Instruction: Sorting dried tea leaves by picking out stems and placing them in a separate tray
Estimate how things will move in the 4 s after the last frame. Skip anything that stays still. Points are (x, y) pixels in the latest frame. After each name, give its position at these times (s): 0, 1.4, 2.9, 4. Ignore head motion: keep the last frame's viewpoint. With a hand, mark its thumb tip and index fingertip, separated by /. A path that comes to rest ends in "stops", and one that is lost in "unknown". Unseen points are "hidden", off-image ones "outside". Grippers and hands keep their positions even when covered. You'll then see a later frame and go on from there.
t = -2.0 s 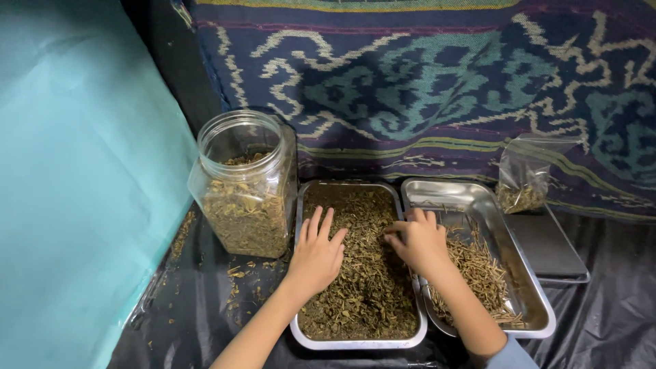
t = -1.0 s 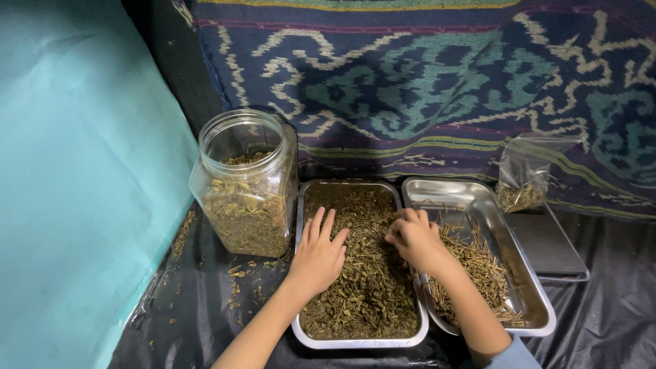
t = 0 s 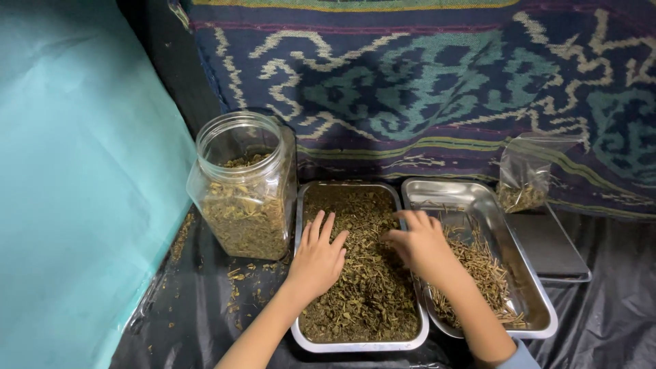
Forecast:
right hand: (396, 243)/(389, 241) (449, 258)/(445, 238) (400, 244)/(399, 244) (437, 236)/(449, 227)

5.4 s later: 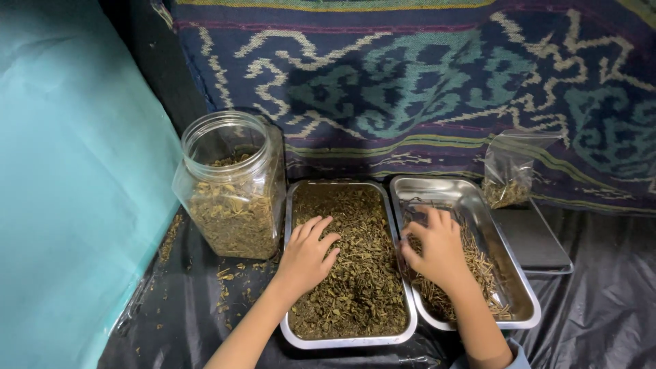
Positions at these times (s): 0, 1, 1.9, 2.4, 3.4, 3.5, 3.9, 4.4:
left hand: (336, 248)/(337, 237) (338, 248)/(339, 237) (350, 250)/(338, 240) stops
right hand: (405, 243)/(406, 236) (390, 253)/(394, 245) (412, 237)/(418, 235) (398, 243)/(392, 234) (402, 251)/(395, 244) (402, 249)/(396, 244) (401, 252)/(393, 247) (405, 249)/(402, 243)

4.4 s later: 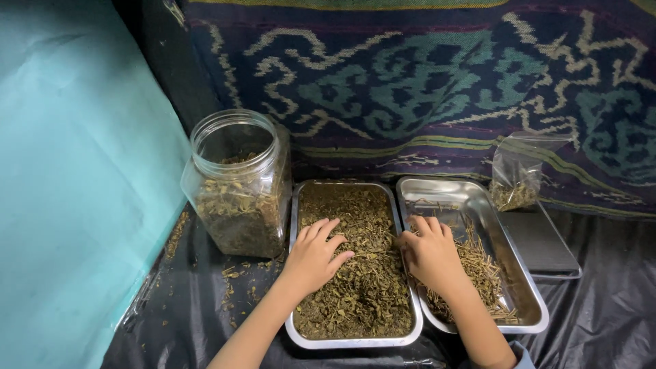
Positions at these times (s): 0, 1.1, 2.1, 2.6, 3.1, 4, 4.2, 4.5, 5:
dried tea stem: (370, 252) (370, 252) (370, 252) hidden hidden (373, 256) (368, 262) stops
left hand: (352, 252)/(342, 241) (351, 252)/(343, 243) (351, 254)/(345, 246) (362, 263)/(359, 251) (358, 263)/(356, 259) (366, 266)/(355, 264) (367, 269)/(361, 262) (364, 266)/(361, 260) (364, 266)/(367, 255)
right hand: (409, 251)/(406, 246) (407, 250)/(403, 239) (388, 253)/(383, 253) (395, 252)/(391, 239) (394, 257)/(397, 252) (381, 260)/(380, 258) (374, 269)/(376, 265) stops

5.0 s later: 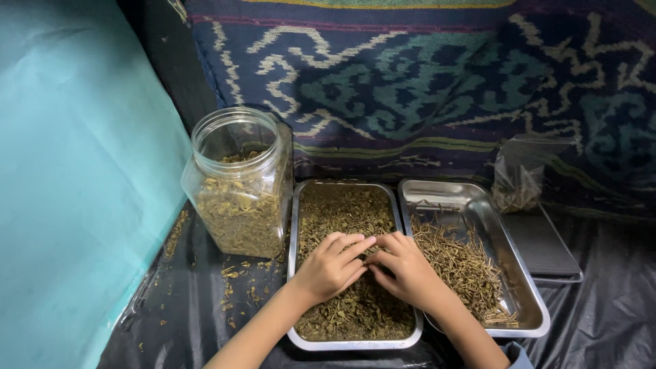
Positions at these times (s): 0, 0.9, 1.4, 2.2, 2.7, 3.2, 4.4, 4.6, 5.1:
left hand: (365, 265)/(368, 255) (365, 262)/(361, 255) (362, 255)/(359, 251) (361, 260)/(355, 256) (356, 261)/(345, 263) (357, 265)/(357, 257) (353, 249)/(350, 246) (351, 247)/(348, 234) (352, 252)/(344, 239)
right hand: (372, 269)/(373, 263) (378, 268)/(379, 264) (440, 247)/(450, 242) (390, 259)/(393, 258) (393, 253)/(386, 240) (378, 267)/(375, 253) (405, 237)/(409, 237) (424, 237)/(432, 235) (389, 239)/(388, 231)

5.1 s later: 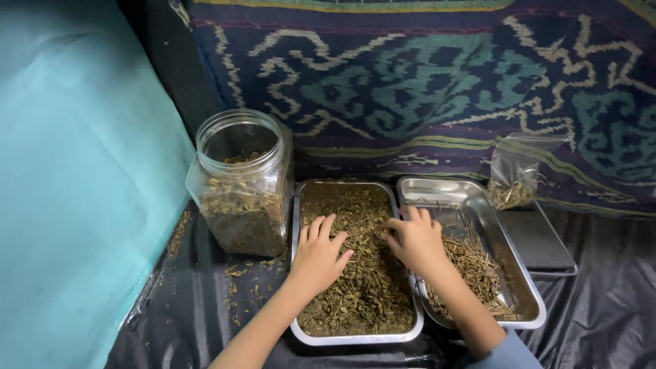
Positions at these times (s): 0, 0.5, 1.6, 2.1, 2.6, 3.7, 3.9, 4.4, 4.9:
dried tea stem: hidden hidden hidden hidden hidden hidden hidden (362, 207) (400, 198)
left hand: (351, 249)/(343, 236) (349, 250)/(342, 235) (350, 250)/(343, 235) (348, 248)/(342, 224) (348, 250)/(340, 222) (348, 249)/(339, 231) stops
right hand: (387, 236)/(386, 228) (378, 227)/(382, 226) (395, 225)/(401, 230) (433, 233)/(445, 229) (371, 234)/(377, 226) (365, 210)/(368, 207) (363, 209)/(365, 206) (365, 212)/(368, 213) (394, 204)/(398, 200)

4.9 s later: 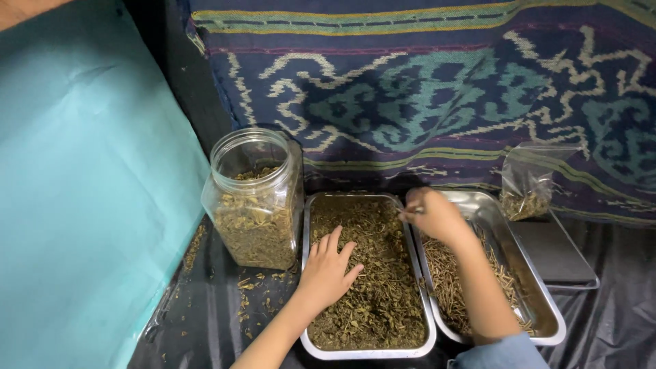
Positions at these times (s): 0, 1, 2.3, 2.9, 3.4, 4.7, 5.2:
right hand: (404, 216)/(408, 212) (380, 225)/(383, 220) (428, 253)/(431, 219) (365, 231)/(360, 223) (364, 231)/(364, 226) (450, 241)/(449, 240) (371, 259)/(370, 252)

